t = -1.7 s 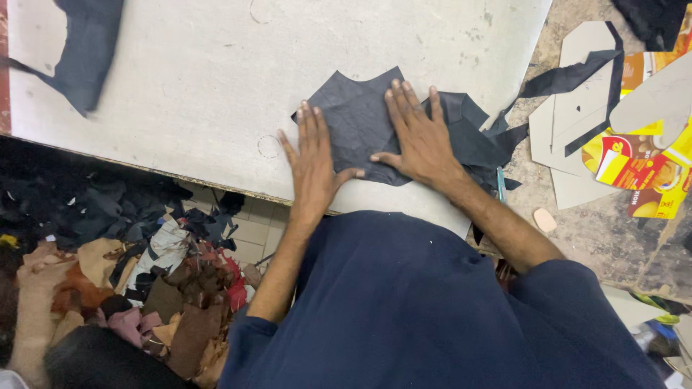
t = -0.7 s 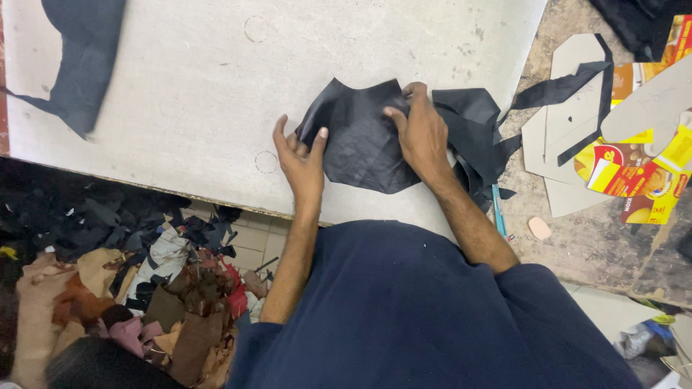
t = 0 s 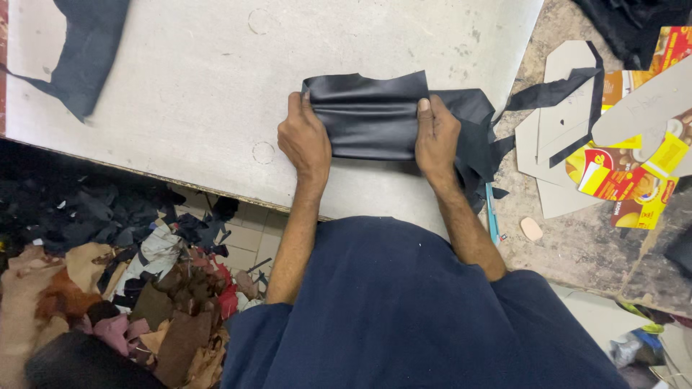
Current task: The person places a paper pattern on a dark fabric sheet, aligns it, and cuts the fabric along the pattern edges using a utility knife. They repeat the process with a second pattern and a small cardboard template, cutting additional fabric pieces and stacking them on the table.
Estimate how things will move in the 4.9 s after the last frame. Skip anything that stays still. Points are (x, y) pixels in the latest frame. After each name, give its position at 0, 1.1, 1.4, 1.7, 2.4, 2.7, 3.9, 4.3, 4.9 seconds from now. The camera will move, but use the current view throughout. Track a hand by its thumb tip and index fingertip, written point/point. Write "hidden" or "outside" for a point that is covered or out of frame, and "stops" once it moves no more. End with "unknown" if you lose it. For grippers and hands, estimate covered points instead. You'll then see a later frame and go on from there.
glossy black leather panel: (365, 117) (362, 118) (362, 117) (361, 116) (359, 120) (346, 85) (346, 85) (354, 162) hidden
matte dark leather panel: (471, 128) (471, 128) (471, 128) (471, 128) (423, 142) (363, 145) (368, 111) (367, 106) (440, 157)
left hand: (305, 97)/(306, 102) (307, 87)/(304, 87) (306, 85)/(302, 88) (307, 82)/(302, 88) (320, 127)/(310, 99) (309, 111)/(318, 108) (329, 89)/(327, 91) (330, 99)/(318, 88) (393, 164)/(406, 161)
right hand: (424, 99)/(421, 121) (403, 97)/(411, 109) (408, 95)/(412, 108) (404, 97)/(412, 103) (446, 138)/(434, 126) (379, 116)/(371, 106) (403, 90)/(410, 76) (369, 158)/(371, 132) (425, 163)/(428, 121)

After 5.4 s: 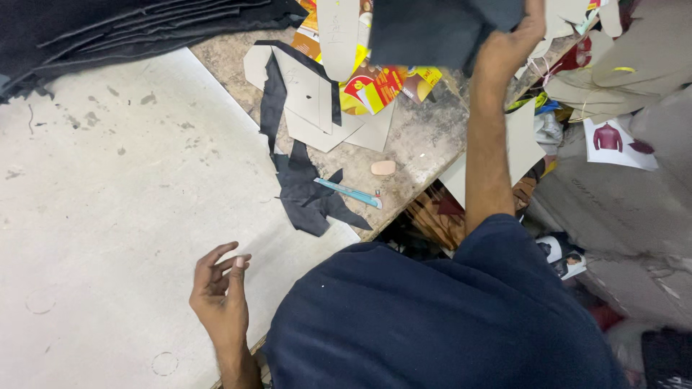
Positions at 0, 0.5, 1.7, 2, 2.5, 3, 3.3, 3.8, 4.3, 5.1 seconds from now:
matte dark leather panel: (438, 30) (461, 46) stops
ragged dark leather sheet: hidden hidden outside outside (167, 263) (188, 263) (187, 255) (194, 255) (191, 259) (183, 264)
left hand: (237, 257)/(226, 246) (157, 337)/(190, 256) outside outside (161, 308)/(161, 298) (168, 330)/(168, 322) (235, 230)/(185, 228) (175, 274)/(127, 275) (168, 295)/(117, 300) (215, 267)/(170, 255)
right hand: (491, 24)/outside (424, 115)/(437, 92) outside outside (280, 206)/(270, 211) (281, 252)/(260, 248) (286, 268)/(273, 269) (313, 253)/(300, 254) (280, 248)/(266, 247) (360, 108)/(361, 79)

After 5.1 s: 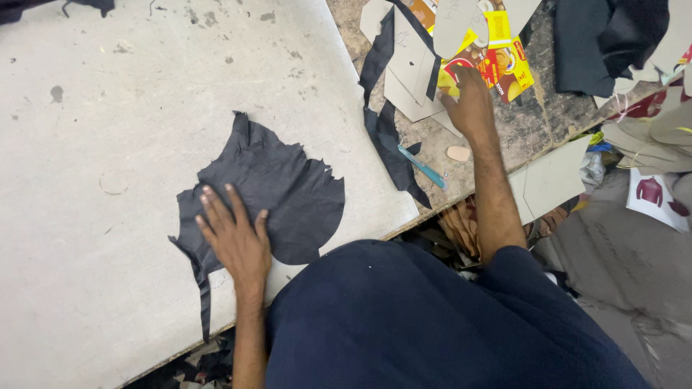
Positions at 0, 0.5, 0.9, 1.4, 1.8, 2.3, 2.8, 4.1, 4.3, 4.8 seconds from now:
red and yellow cardboard pattern with grey back: (412, 54) (412, 54) (412, 54) (407, 53) (379, 71) (250, 227) (250, 223) (214, 226) (228, 233) (219, 239)
left hand: (267, 210)/(229, 186) (198, 235)/(165, 227) (189, 236)/(167, 234) (185, 236)/(177, 238) (183, 242)/(180, 242) (176, 244)/(173, 245) (176, 241)/(169, 243) (201, 240)/(165, 241) (216, 250)/(179, 250) (202, 252)/(161, 254)
right hand: (442, 97)/(454, 68) (410, 76)/(429, 33) (405, 73)/(427, 28) (406, 67)/(428, 21) (406, 74)/(401, 59) (299, 227)/(270, 226) (301, 220)/(271, 220) (278, 196)/(256, 171) (282, 201)/(261, 180) (281, 198)/(271, 179)

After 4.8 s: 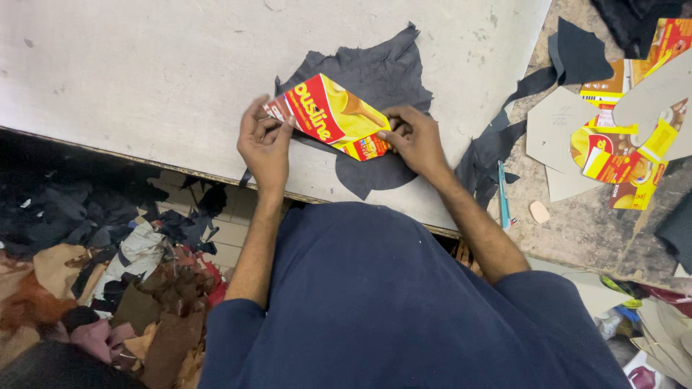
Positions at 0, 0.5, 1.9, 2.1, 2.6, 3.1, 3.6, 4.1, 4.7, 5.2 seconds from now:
red and yellow cardboard pattern with grey back: (330, 117) (404, 76) (348, 124) (348, 122) (349, 122) (348, 121) (344, 116) (357, 125) stops
light blue utility knife: (503, 194) (503, 194) (503, 194) (503, 194) (503, 194) (503, 194) (503, 194) (500, 170) (514, 176) (488, 209)
left hand: (294, 119)/(264, 93) (365, 124)/(355, 97) (315, 110)/(310, 90) (316, 110)/(310, 90) (318, 103)/(312, 83) (315, 100)/(306, 83) (362, 134)/(339, 94) (362, 134)/(331, 84) (348, 126)/(335, 89) (347, 129)/(344, 95)
right hand: (379, 134)/(384, 113) (375, 144)/(376, 124) (383, 154)/(388, 130) (383, 154)/(388, 127) (381, 149)/(388, 125) (378, 145)/(385, 124) (374, 140)/(379, 120) (486, 168)/(498, 153) (514, 173)/(517, 165) (506, 180)/(522, 177)

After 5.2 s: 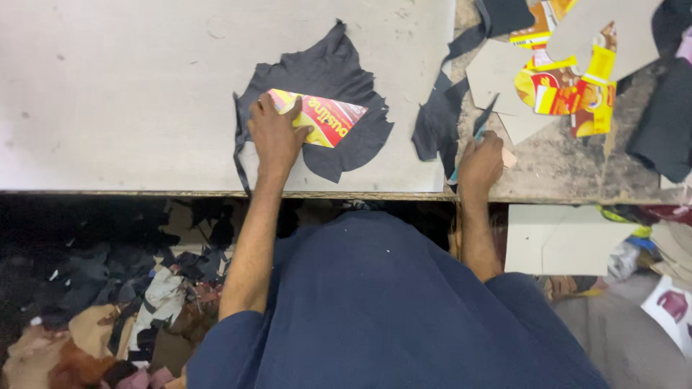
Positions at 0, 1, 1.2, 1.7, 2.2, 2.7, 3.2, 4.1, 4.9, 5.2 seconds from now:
light blue utility knife: (458, 171) (448, 134) (311, 151) (332, 148) (373, 151) (369, 98) hidden hidden (348, 80) (258, 112)
left hand: (310, 130)/(299, 99) (282, 115)/(313, 98) (279, 113)/(311, 99) (283, 109)/(306, 100) (287, 108)/(299, 99) (327, 139)/(298, 102) (326, 139)/(299, 102) (326, 134)/(276, 98) (327, 135)/(288, 102) (323, 135)/(299, 118)
right hand: (471, 141)/(485, 134) (445, 134)/(446, 128) (317, 148)/(309, 140) (297, 143)/(282, 131) (358, 154)/(339, 144) (352, 128)/(338, 131) (402, 103)/(392, 94) (277, 88)/(273, 82) (340, 79)/(336, 75) (279, 101)/(260, 105)

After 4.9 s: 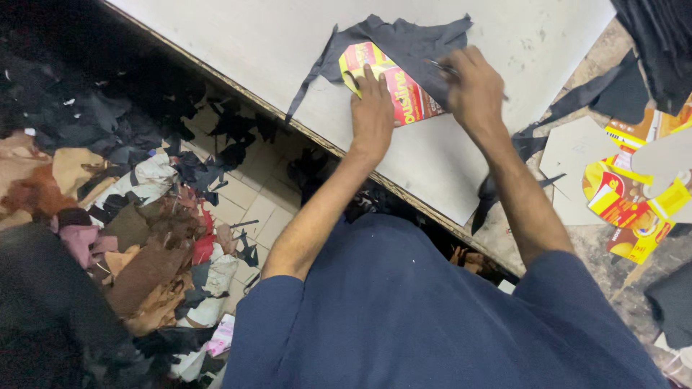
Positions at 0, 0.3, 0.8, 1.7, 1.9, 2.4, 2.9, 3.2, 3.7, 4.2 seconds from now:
ragged dark leather sheet: (416, 49) (416, 49) (416, 49) (416, 49) (416, 49) (416, 49) (416, 49) (416, 49) (426, 65) (448, 85)
light blue utility knife: (460, 76) (362, 62) (351, 19) (345, 25) outside (382, 13) (378, 36) (423, 48) (500, 69) (445, 100)
left hand: (393, 121)/(379, 71) (392, 119)/(380, 91) (395, 113)/(385, 91) (393, 116)/(388, 89) (388, 104)/(384, 75) (398, 105)/(390, 84) (399, 119)/(376, 74) (397, 120)/(372, 70) (401, 120)/(372, 67) (390, 112)/(373, 83)
right hand: (444, 75)/(443, 69) (375, 64)/(356, 58) (364, 74)/(347, 77) (366, 77)/(351, 82) (367, 38)/(351, 42) (362, 69)/(354, 60) (379, 43)/(372, 34) (378, 48)/(370, 38) (456, 70)/(453, 65) (445, 100)/(454, 81)

